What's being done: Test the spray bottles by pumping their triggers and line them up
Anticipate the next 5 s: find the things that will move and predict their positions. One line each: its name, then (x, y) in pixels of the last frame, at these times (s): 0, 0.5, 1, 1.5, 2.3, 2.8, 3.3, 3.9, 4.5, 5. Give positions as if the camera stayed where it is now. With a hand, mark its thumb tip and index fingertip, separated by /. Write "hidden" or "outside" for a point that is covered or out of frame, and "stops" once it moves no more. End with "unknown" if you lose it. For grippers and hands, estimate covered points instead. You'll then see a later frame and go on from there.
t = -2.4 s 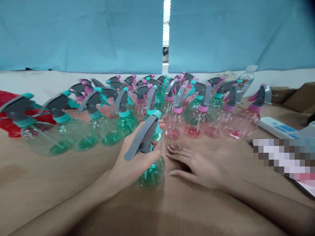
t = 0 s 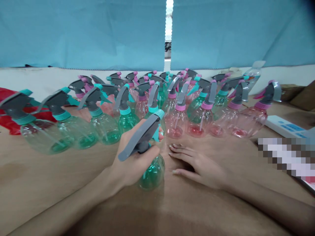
left hand: (154, 144)/(161, 136) (161, 145)/(162, 121) (159, 144)/(162, 121) unknown

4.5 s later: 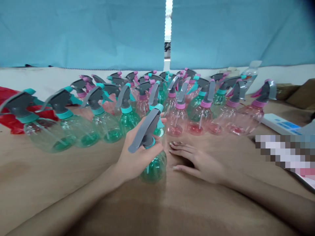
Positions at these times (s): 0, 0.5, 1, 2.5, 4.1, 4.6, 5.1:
left hand: (158, 140)/(164, 134) (159, 140)/(165, 120) (159, 141)/(164, 122) (160, 138)/(165, 119) unknown

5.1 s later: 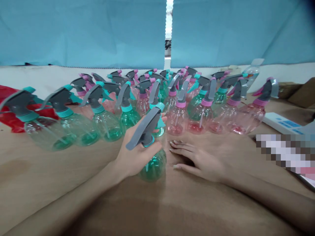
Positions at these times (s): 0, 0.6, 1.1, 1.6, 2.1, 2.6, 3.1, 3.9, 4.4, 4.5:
green spray bottle with grey trigger head: (150, 146) (150, 146) (119, 165) outside outside (9, 143) (19, 136) (10, 130) stops
green spray bottle with grey trigger head: (40, 123) (40, 123) (40, 123) (40, 123) (40, 123) (46, 135) (39, 138) (37, 223) (142, 167) (147, 160)
left hand: (159, 139)/(168, 116) (161, 137)/(165, 117) (123, 157)/(127, 136) outside outside unknown
right hand: (177, 169)/(169, 149) (177, 169)/(170, 150) (155, 159)/(152, 152) (26, 162)/(37, 143) (26, 143)/(50, 118) (30, 139)/(43, 124) (15, 146)/(37, 123) outside/(61, 195) (158, 180)/(158, 155) (170, 171)/(166, 149)

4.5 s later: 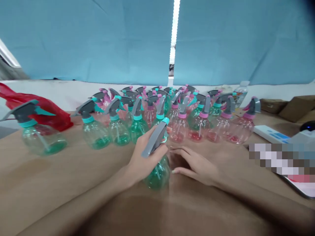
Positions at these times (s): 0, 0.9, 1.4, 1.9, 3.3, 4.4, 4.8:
green spray bottle with grey trigger head: (157, 157) (160, 152) (159, 152) (156, 154) (157, 151) (155, 152) (154, 151)
left hand: (164, 145)/(171, 133) (169, 142)/(173, 135) (170, 146)/(174, 131) (162, 148)/(169, 140) (166, 142)/(170, 129) (162, 146)/(166, 141) (162, 143)/(167, 135)
right hand: (174, 172)/(170, 154) (178, 168)/(173, 152) stops

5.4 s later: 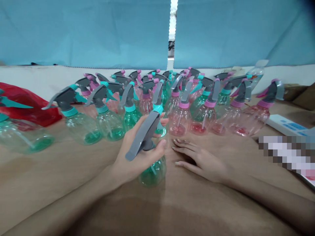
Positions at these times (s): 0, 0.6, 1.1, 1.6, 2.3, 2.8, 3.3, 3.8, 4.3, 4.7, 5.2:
left hand: (162, 142)/(164, 118) (162, 143)/(164, 116) (158, 144)/(165, 118) (158, 145)/(162, 119) (155, 146)/(158, 135) (161, 142)/(163, 123) (161, 141)/(163, 121) (161, 141)/(163, 122) (159, 144)/(164, 122) (155, 145)/(162, 130) (156, 144)/(161, 130)

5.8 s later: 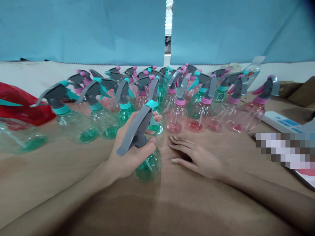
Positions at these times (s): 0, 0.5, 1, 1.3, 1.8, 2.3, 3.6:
left hand: (154, 140)/(157, 115) (154, 138)/(157, 116) (155, 139)/(156, 116) (154, 140)/(158, 120) (151, 141)/(154, 130) (155, 137)/(159, 119) (156, 147)/(145, 120)
right hand: (174, 163)/(169, 145) (174, 163)/(168, 145) (174, 163)/(168, 145) (174, 163)/(169, 145) (175, 163)/(168, 145) (174, 163)/(168, 145) (184, 172)/(176, 154)

